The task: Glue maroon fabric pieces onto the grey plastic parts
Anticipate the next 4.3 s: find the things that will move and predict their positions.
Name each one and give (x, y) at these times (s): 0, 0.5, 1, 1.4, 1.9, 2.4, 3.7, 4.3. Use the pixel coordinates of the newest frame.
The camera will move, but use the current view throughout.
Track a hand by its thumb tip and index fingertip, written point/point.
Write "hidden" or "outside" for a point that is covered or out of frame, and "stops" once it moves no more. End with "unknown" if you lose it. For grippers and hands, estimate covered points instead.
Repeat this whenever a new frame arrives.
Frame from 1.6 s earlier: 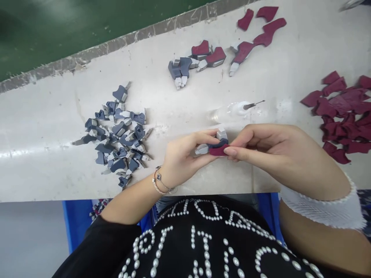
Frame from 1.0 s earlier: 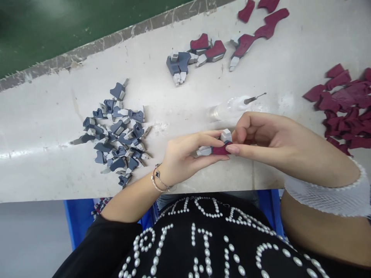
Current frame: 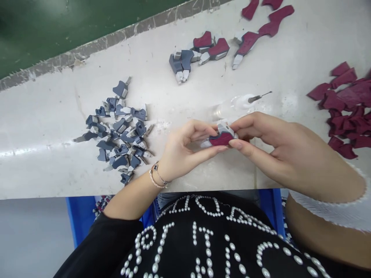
clear glue bottle with needle tip: (235, 107) (235, 107) (235, 107) (235, 107) (254, 100) (256, 72) (265, 136) (255, 138)
grey plastic part: (221, 134) (225, 138) (225, 147) (196, 125) (173, 89) stops
maroon fabric piece: (221, 139) (225, 145) (224, 155) (200, 125) (174, 86) stops
grey plastic part: hidden hidden hidden hidden (135, 117) (145, 111) (205, 131) (205, 132)
left hand: (225, 152)/(218, 133) (228, 156)/(224, 143) (229, 163)/(223, 157) (210, 137)/(201, 122) (138, 117)/(142, 103) (158, 111)/(152, 100) (216, 143)/(208, 129) (214, 145)/(210, 131)
right hand: (232, 142)/(228, 135) (235, 148)/(228, 142) (218, 156)/(227, 155) (237, 139)/(244, 129) (238, 112)/(256, 83) (273, 54)/(238, 75) (227, 144)/(245, 129) (220, 145)/(242, 127)

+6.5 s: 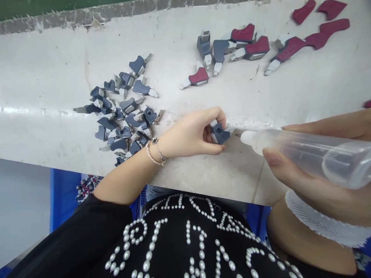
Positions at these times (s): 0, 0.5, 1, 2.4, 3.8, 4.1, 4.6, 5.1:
clear glue bottle with needle tip: (310, 156) hidden hidden (276, 107) stops
grey plastic part: (219, 134) (220, 135) (225, 130) (258, 174) (250, 160) (261, 171) (248, 166) (259, 192)
maroon fabric piece: hidden hidden hidden (298, 181) (237, 155) (242, 166) (233, 159) (236, 182)
left hand: (220, 146)/(224, 132) (220, 147)/(224, 133) (233, 153)/(219, 127) (244, 186)/(232, 163) (239, 168)/(236, 156) (244, 178)/(241, 164) (236, 173)/(234, 157) (240, 194)/(221, 184)

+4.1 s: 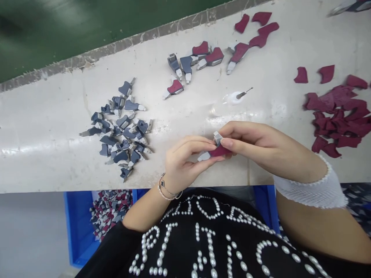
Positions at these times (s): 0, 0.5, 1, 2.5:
clear glue bottle with needle tip: (232, 99) (232, 99) (232, 99) outside
grey plastic part: (214, 147) (207, 146) (213, 160) (159, 61)
maroon fabric piece: (219, 151) (212, 147) (217, 165) hidden
grey plastic part: (133, 106) (133, 106) (133, 106) (215, 135)
left hand: (225, 161)/(217, 149) (218, 159)/(210, 145) (223, 174)/(207, 170) (206, 136)/(210, 122)
right hand: (218, 141)/(219, 151) (215, 142)/(213, 147) (221, 163)/(212, 158) (304, 127)/(311, 98)

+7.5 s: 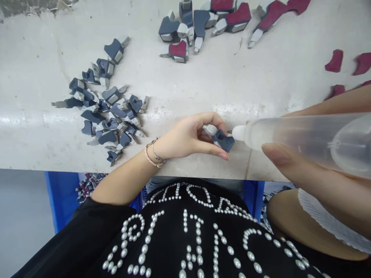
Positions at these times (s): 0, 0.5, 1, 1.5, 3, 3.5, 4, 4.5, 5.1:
grey plastic part: (223, 139) (222, 138) (219, 139) (214, 132) (200, 144) (203, 137) (197, 126) (209, 130) (208, 130)
maroon fabric piece: hidden hidden hidden hidden hidden (240, 158) (228, 137) (211, 140) (211, 133)
left hand: (228, 159)/(224, 135) (228, 156)/(223, 133) (227, 159)/(218, 132) (226, 149)/(211, 128) (219, 161)/(202, 140) (213, 151)/(202, 134) (207, 136)/(195, 124) (213, 141)/(206, 130) (214, 141)/(208, 129)

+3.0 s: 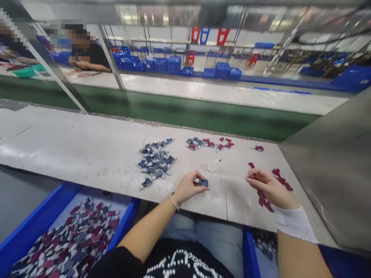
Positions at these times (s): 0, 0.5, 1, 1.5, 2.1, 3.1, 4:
grey plastic part: (202, 182) (203, 177) (201, 172) (206, 174) (205, 174) (206, 176) (210, 176)
maroon fabric piece: hidden (217, 181) (212, 175) (207, 177) (207, 175) (208, 177) (209, 179)
left hand: (211, 190)/(202, 182) (208, 184)/(203, 178) (205, 178)/(200, 172) (207, 182)/(205, 175) (208, 182)/(205, 174) (211, 183)/(209, 176) (209, 185)/(208, 176)
right hand: (246, 177)/(247, 179) (217, 181)/(216, 184) (211, 176)/(212, 180) (208, 175)/(210, 178) (210, 174)/(211, 178) (208, 172)/(209, 180) (209, 176)/(206, 177)

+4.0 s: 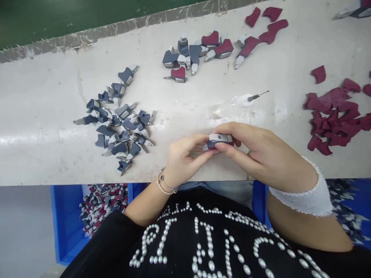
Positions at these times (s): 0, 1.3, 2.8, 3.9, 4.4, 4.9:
grey plastic part: (219, 140) (224, 179) (248, 183) (208, 70) stops
maroon fabric piece: (219, 148) hidden (252, 188) (210, 66) stops
left hand: (218, 153)/(215, 139) (230, 184)/(224, 183) (205, 227)/(209, 209) unknown
right hand: (218, 145)/(210, 141) (229, 188)/(221, 175) (258, 172)/(242, 163) (237, 79)/(234, 77) (229, 89)/(229, 85) (230, 95)/(230, 96)

